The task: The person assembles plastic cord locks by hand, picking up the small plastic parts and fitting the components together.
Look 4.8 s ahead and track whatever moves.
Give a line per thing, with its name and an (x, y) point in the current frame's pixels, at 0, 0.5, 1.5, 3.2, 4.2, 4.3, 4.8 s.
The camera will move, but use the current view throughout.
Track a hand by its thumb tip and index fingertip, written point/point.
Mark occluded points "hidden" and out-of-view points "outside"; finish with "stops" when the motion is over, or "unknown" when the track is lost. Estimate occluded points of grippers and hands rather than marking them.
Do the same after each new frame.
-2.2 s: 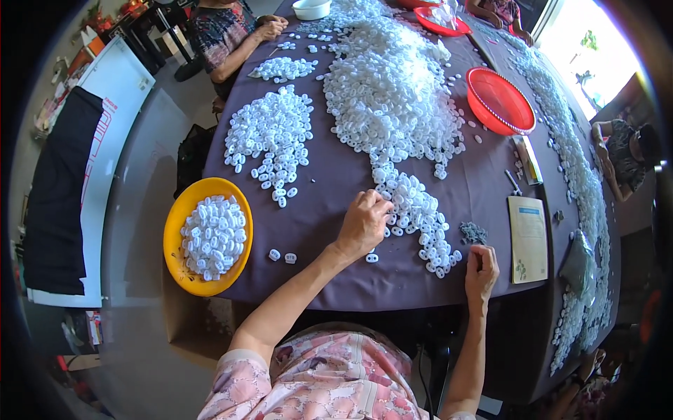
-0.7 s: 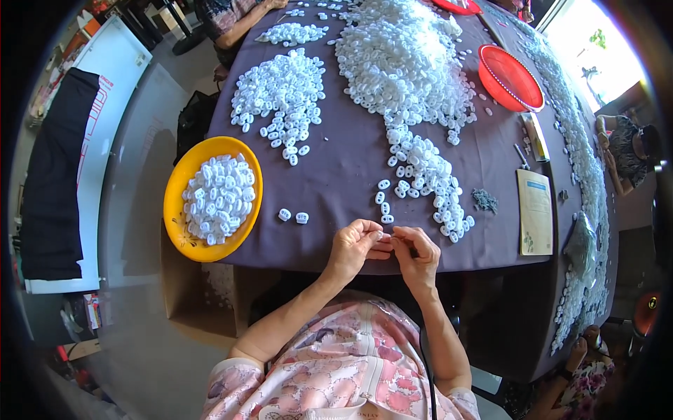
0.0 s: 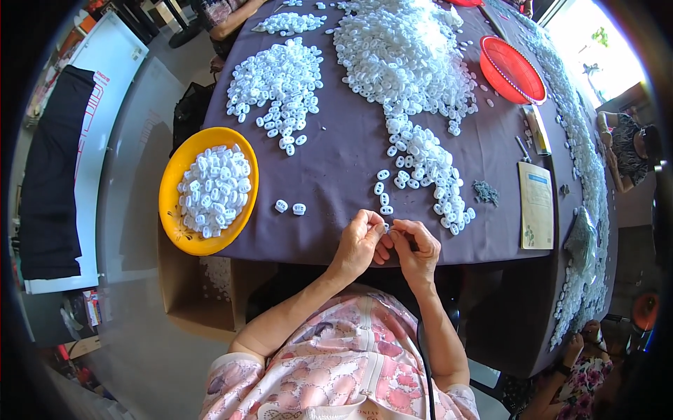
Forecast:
white oval cord lock shell: (386, 210) (386, 210) (386, 210) (390, 220) (389, 226) (389, 227) hidden
small white cord lock plunger: (385, 227) (387, 227) (371, 222) (379, 222) hidden hidden hidden
tiny metal spring: (390, 228) (391, 229) (377, 224) hidden hidden hidden hidden
right hand: (395, 233)/(396, 224) (395, 233)/(396, 225) (397, 213)/(398, 203) (391, 224)/(391, 216) (395, 230)/(391, 220) (396, 231)/(392, 222) (396, 235)/(391, 226)

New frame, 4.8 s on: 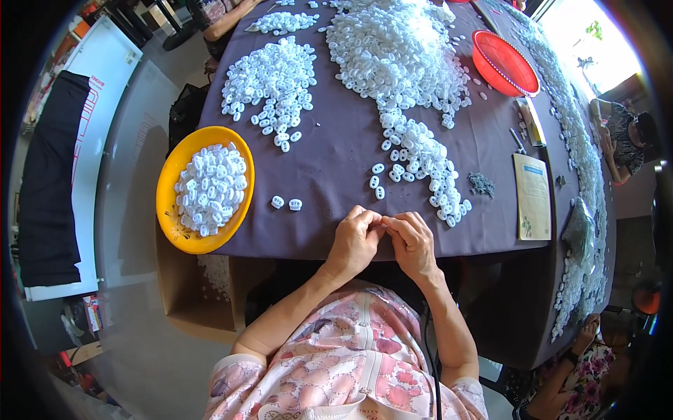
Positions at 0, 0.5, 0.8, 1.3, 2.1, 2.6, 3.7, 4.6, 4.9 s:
white oval cord lock shell: hidden hidden hidden hidden hidden (384, 224) (382, 221) (258, 195) (260, 197)
left hand: (381, 223)/(379, 217) (385, 224)/(385, 223) (383, 226)/(384, 225) (382, 227)/(385, 225) (382, 225)/(381, 227) (383, 218)/(381, 225) (375, 212)/(379, 217) (282, 198)/(280, 193) (311, 200)/(310, 197)
right hand: (392, 228)/(387, 219) (392, 230)/(391, 221) (391, 228)/(392, 222) (391, 229)/(393, 224) (391, 230)/(389, 224) (394, 225)/(389, 216) (393, 223)/(389, 214) (476, 193)/(475, 191) (475, 193)/(476, 191)

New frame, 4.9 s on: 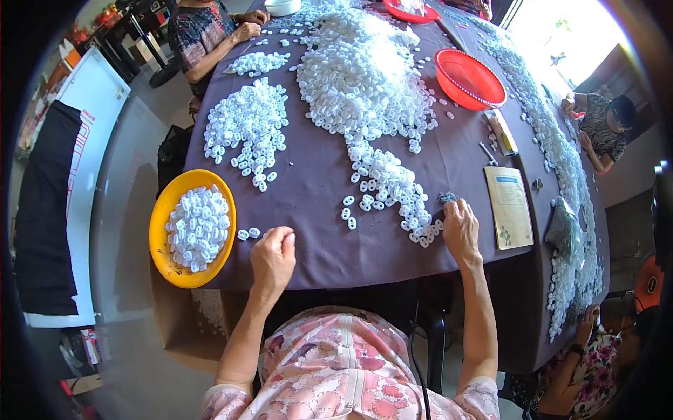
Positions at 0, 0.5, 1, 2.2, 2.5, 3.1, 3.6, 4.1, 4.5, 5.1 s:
left hand: (290, 235)/(289, 232) (334, 230)/(333, 228) (352, 219)/(352, 217) (399, 247)/(399, 253) (397, 243)/(397, 252) (391, 237)/(394, 245) (359, 215)/(360, 220) (370, 205)/(365, 197) (377, 202)/(375, 190) (370, 192)/(368, 192)
right hand: (449, 211)/(449, 210) (453, 216)/(454, 210) (452, 223)/(454, 213) (404, 254)/(410, 241) (436, 238)/(439, 230) (397, 250)/(397, 243) (396, 241)/(397, 240) stops

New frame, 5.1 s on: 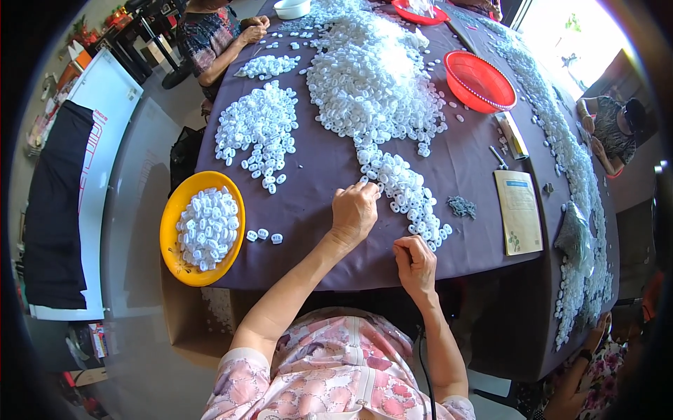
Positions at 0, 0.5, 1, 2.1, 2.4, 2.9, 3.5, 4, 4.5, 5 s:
small white cord lock plunger: hidden (376, 210) (376, 249) (369, 248) (369, 246) (369, 246) (369, 245) (371, 246) (368, 248) (353, 238)
tiny metal spring: hidden hidden hidden hidden hidden hidden (372, 249) (374, 248) (371, 250) (359, 240)
left hand: (378, 196)/(376, 196) (375, 208)/(375, 210) (375, 247)/(376, 245) (368, 247)/(369, 251) (367, 246)/(368, 249) (368, 245)/(368, 247) (368, 245)/(369, 249) (370, 246)/(372, 251) (366, 247)/(370, 251) (350, 238)/(354, 240)

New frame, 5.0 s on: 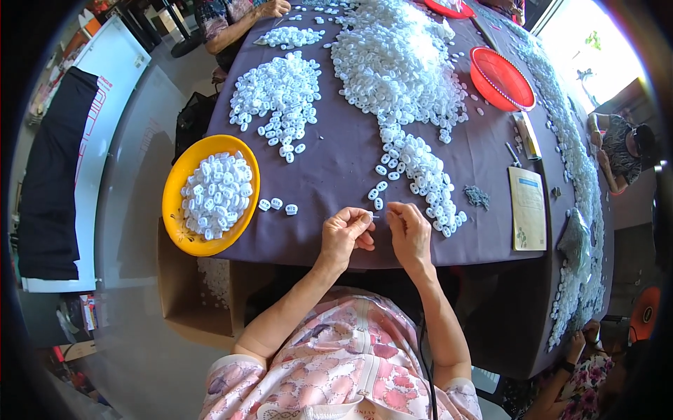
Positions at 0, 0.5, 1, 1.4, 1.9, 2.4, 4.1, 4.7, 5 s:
white oval cord lock shell: (383, 204) (387, 204) (384, 210) (381, 209) (380, 210) (388, 218) (377, 227) stops
right hand: (386, 215)/(388, 210) (385, 207)/(386, 205) (386, 212)/(383, 209) (383, 213)/(382, 208) (381, 216)/(382, 207) (390, 223)/(390, 212) (384, 229)/(386, 225) stops

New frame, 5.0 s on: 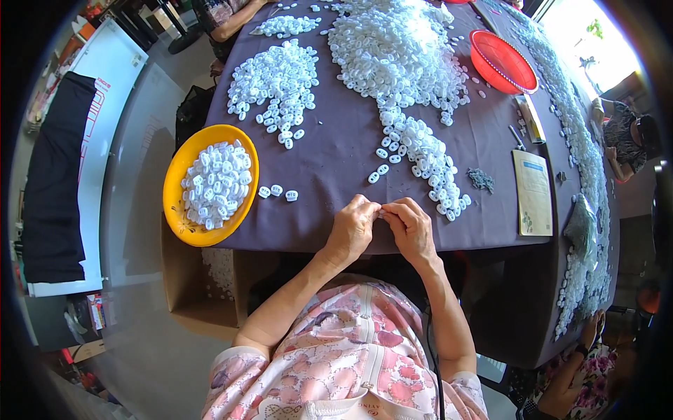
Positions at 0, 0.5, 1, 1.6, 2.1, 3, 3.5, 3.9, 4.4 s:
white oval cord lock shell: (380, 213) hidden hidden hidden (381, 213) (379, 212) (375, 210) (366, 209) (280, 192)
left hand: (374, 209)/(379, 205) (374, 212)/(380, 208) (375, 213)/(381, 209) (371, 221)/(378, 213) (375, 207)/(374, 207) (374, 206)/(371, 209) (369, 205)/(364, 211) (356, 204)/(356, 206) (289, 197)/(286, 198)
right hand: (388, 214)/(387, 208) (387, 216)/(388, 212) (387, 218)/(387, 212) (387, 219)/(387, 214) (390, 212)/(388, 207) (381, 222)/(385, 206) (384, 219)/(388, 214) (387, 219)/(390, 215) (480, 202)/(480, 200)

